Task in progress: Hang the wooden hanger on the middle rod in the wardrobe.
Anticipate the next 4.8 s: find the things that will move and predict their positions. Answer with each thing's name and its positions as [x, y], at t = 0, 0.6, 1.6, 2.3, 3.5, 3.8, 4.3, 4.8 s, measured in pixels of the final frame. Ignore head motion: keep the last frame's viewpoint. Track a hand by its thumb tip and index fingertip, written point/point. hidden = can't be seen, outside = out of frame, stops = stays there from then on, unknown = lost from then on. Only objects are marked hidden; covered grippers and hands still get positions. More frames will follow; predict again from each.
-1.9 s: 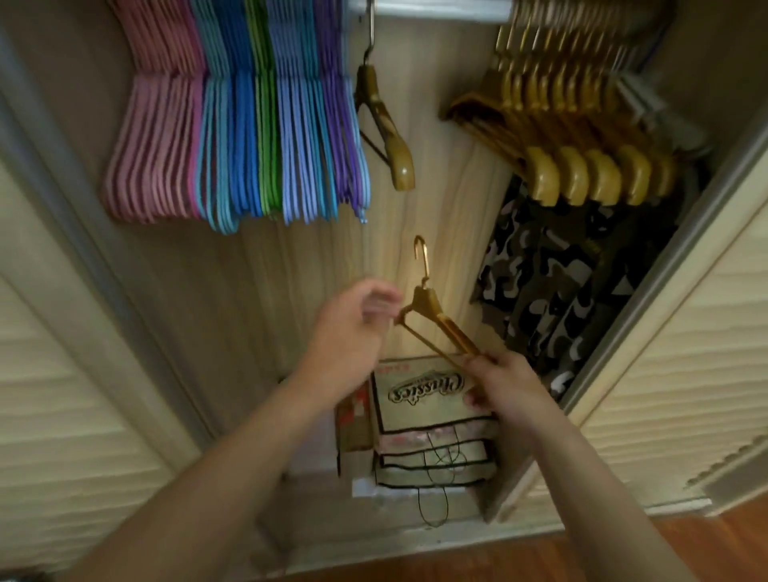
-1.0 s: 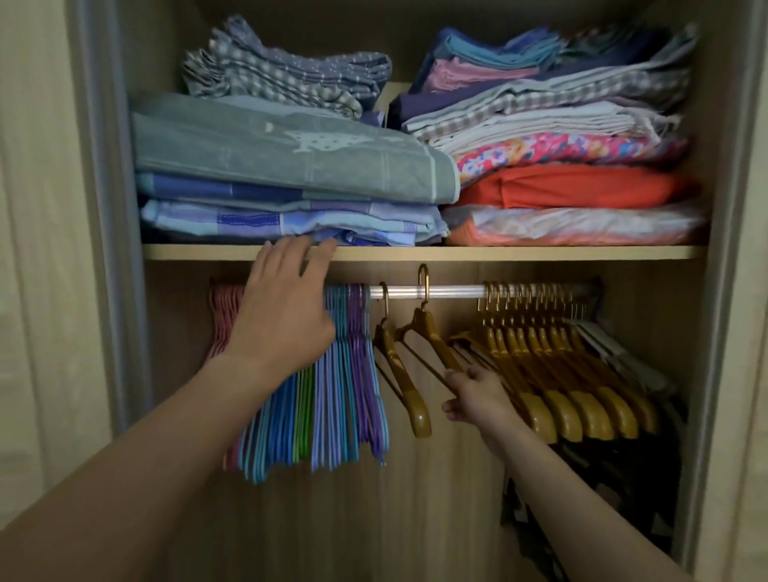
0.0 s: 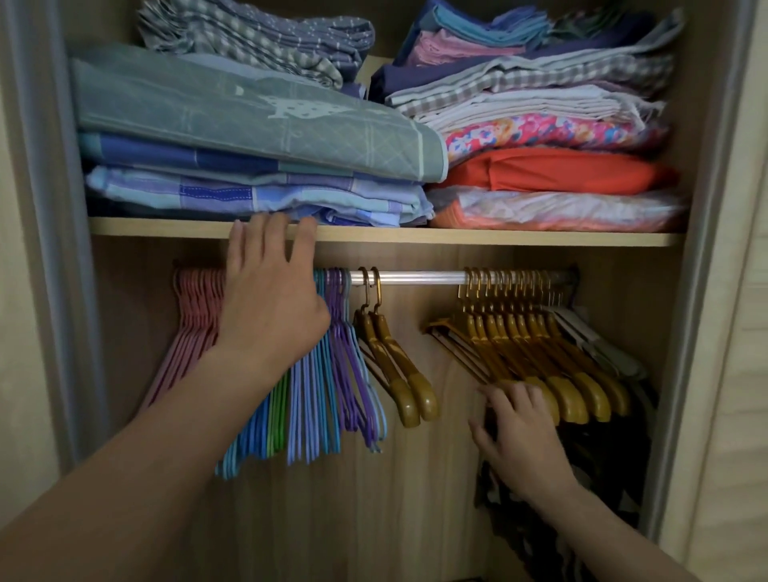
wooden hanger with gold hook: [490, 354] [486, 351] [444, 443] outside outside [469, 481] [442, 356] [401, 352]
left hand: [311, 299]/[304, 218] [312, 299]/[307, 216] [335, 376]/[335, 322] outside outside [333, 451]/[353, 418] [306, 296]/[307, 216] [312, 295]/[311, 211]
right hand: [473, 427]/[481, 391] [514, 405]/[505, 349] [477, 427]/[470, 419] outside outside [497, 540]/[486, 548] [461, 387]/[454, 392] [407, 360]/[407, 354]

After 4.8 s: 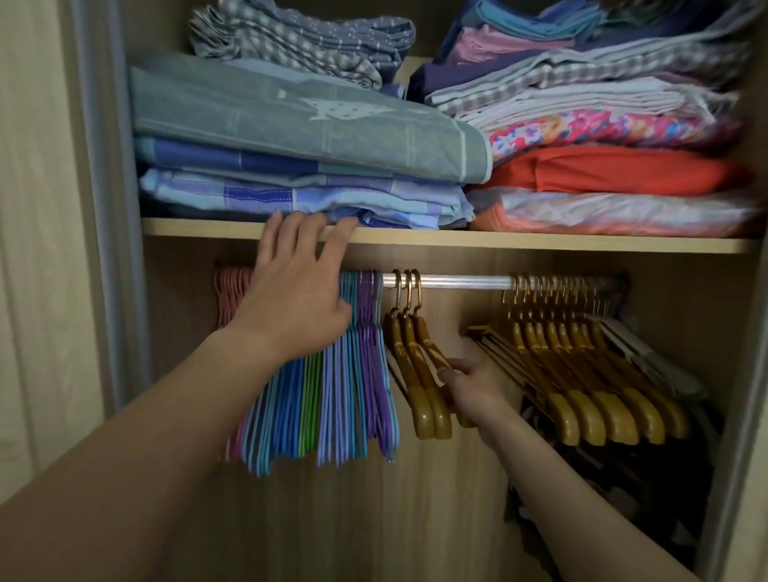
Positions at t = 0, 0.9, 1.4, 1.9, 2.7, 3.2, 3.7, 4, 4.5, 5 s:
wooden hanger with gold hook: [534, 370] [534, 370] [531, 352] [468, 454] outside outside outside outside [494, 401] [465, 337]
left hand: [348, 297]/[349, 212] [377, 294]/[375, 214] [378, 298]/[376, 217] [385, 339]/[389, 274] outside outside outside outside [354, 276]/[358, 210] [360, 289]/[364, 218]
right hand: [441, 367]/[440, 360] [562, 457]/[553, 384] [561, 372]/[553, 334] [511, 453]/[499, 428] outside outside outside outside [526, 458]/[520, 471] [482, 356]/[478, 363]

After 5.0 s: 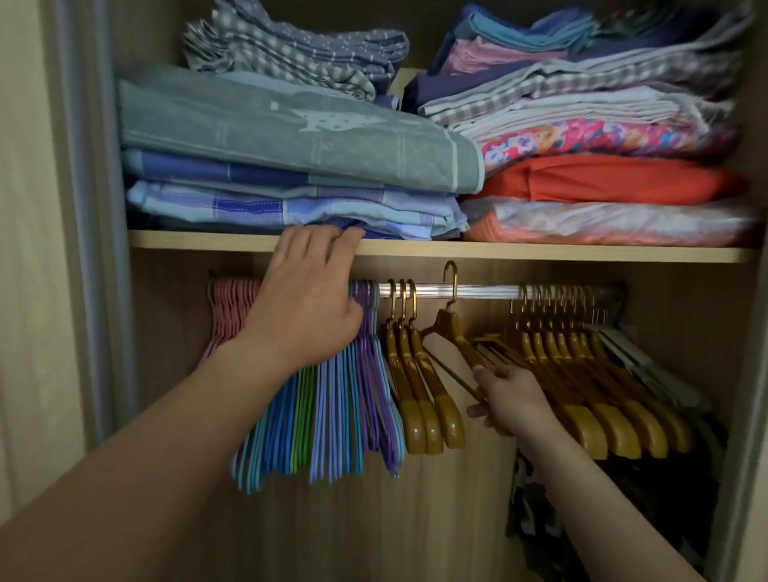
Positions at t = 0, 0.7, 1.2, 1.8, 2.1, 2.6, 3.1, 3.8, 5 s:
wooden hanger with gold hook: [462, 348] [438, 370] [454, 382] stops
wooden hanger with gold hook: [550, 382] [550, 382] [550, 382] [542, 370] [534, 363] [494, 435] outside outside [526, 507]
left hand: [351, 301]/[355, 229] [359, 301]/[358, 226] [382, 294]/[379, 223] [381, 296]/[383, 219] [382, 301]/[384, 221] [380, 333]/[382, 265] outside outside [373, 378]/[376, 331]
right hand: [478, 368]/[474, 375] [449, 377]/[437, 397] [568, 461]/[572, 422] [575, 449]/[568, 391] [563, 394]/[559, 370] [535, 443]/[520, 433] outside outside [551, 569]/outside

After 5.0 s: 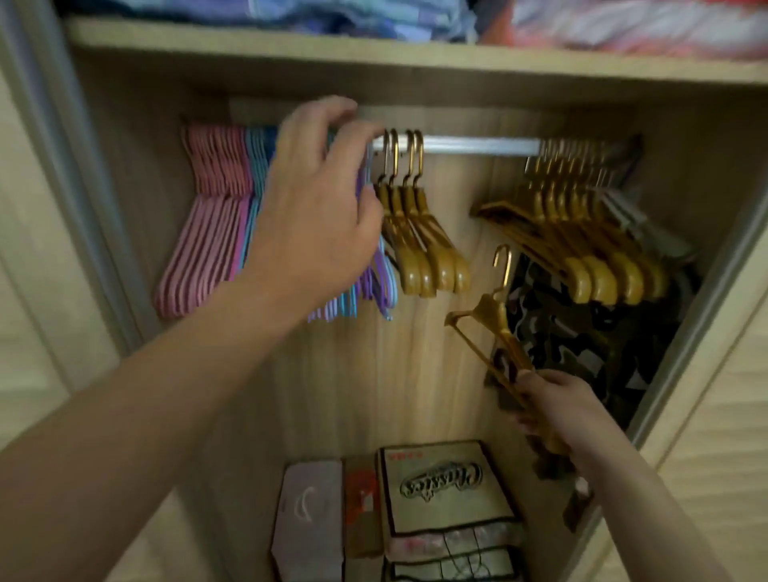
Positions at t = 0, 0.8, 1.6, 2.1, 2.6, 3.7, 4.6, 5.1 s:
wooden hanger with gold hook: [504, 336] [469, 208] [453, 243] stops
wooden hanger with gold hook: [552, 238] [552, 238] [552, 238] [552, 238] [556, 217] [436, 441] [330, 570] [351, 542]
left hand: [362, 196]/[365, 146] [350, 134]/[346, 23] [350, 125]/[347, 18] [362, 131]/[360, 11] [363, 130]/[358, 13] [372, 462]/[386, 453] outside/[342, 577] [365, 555]/[372, 544]
right hand: [519, 377]/[513, 389] [484, 217]/[479, 223] [486, 242]/[479, 251] [563, 304]/[581, 240] [580, 244]/[607, 212] [494, 412]/[486, 414] [444, 545]/[438, 535] outside

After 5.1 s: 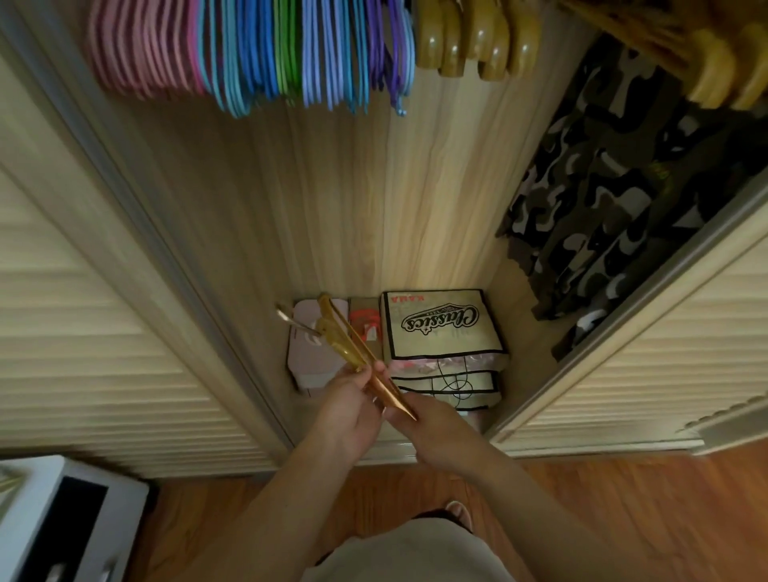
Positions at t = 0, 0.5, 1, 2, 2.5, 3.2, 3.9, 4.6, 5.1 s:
wooden hanger with gold hook: [496, 46] [496, 46] [496, 46] [496, 46] outside outside outside stops
wooden hanger with gold hook: [523, 36] [523, 36] [523, 36] [523, 36] outside outside outside stops
wooden hanger with gold hook: [360, 358] [493, 243] outside outside outside outside outside outside outside
left hand: [372, 369]/[379, 360] [397, 132]/[427, 107] outside outside outside outside outside [469, 66]/outside [449, 95]/outside
right hand: [389, 406]/[392, 418] [505, 283]/[500, 287] [619, 42]/[592, 75] outside [468, 21]/[478, 22] [523, 28]/[523, 28] [576, 25]/[577, 25] [666, 93]/outside [674, 102]/outside

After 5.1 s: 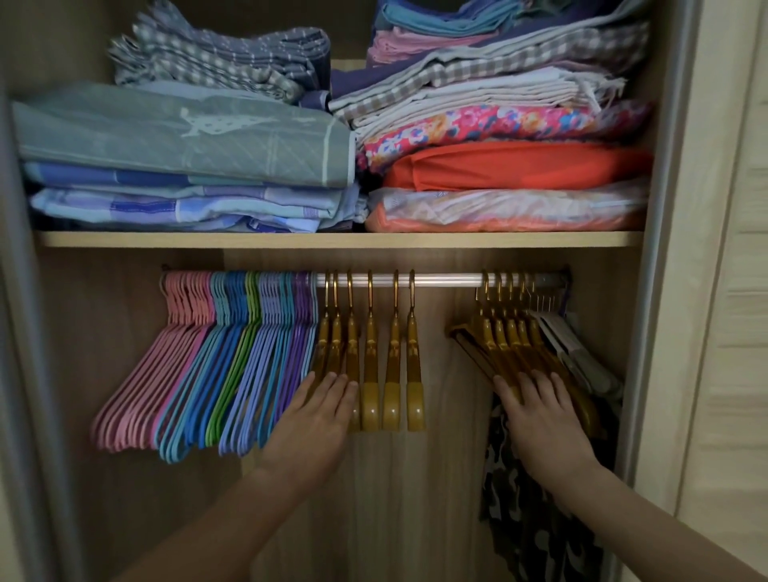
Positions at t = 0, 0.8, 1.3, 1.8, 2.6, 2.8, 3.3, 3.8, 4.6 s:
wooden hanger with gold hook: [494, 350] [485, 348] [473, 341] [457, 348] outside outside outside outside [485, 362]
left hand: [332, 438]/[347, 381] [333, 438]/[341, 382] [344, 444]/[349, 382] [352, 451]/[366, 406] outside outside outside outside [316, 358]/[325, 317]
right hand: [511, 435]/[501, 367] [493, 382]/[489, 353] [485, 377]/[479, 348] [468, 363]/[462, 341] outside outside outside outside [501, 389]/[497, 398]

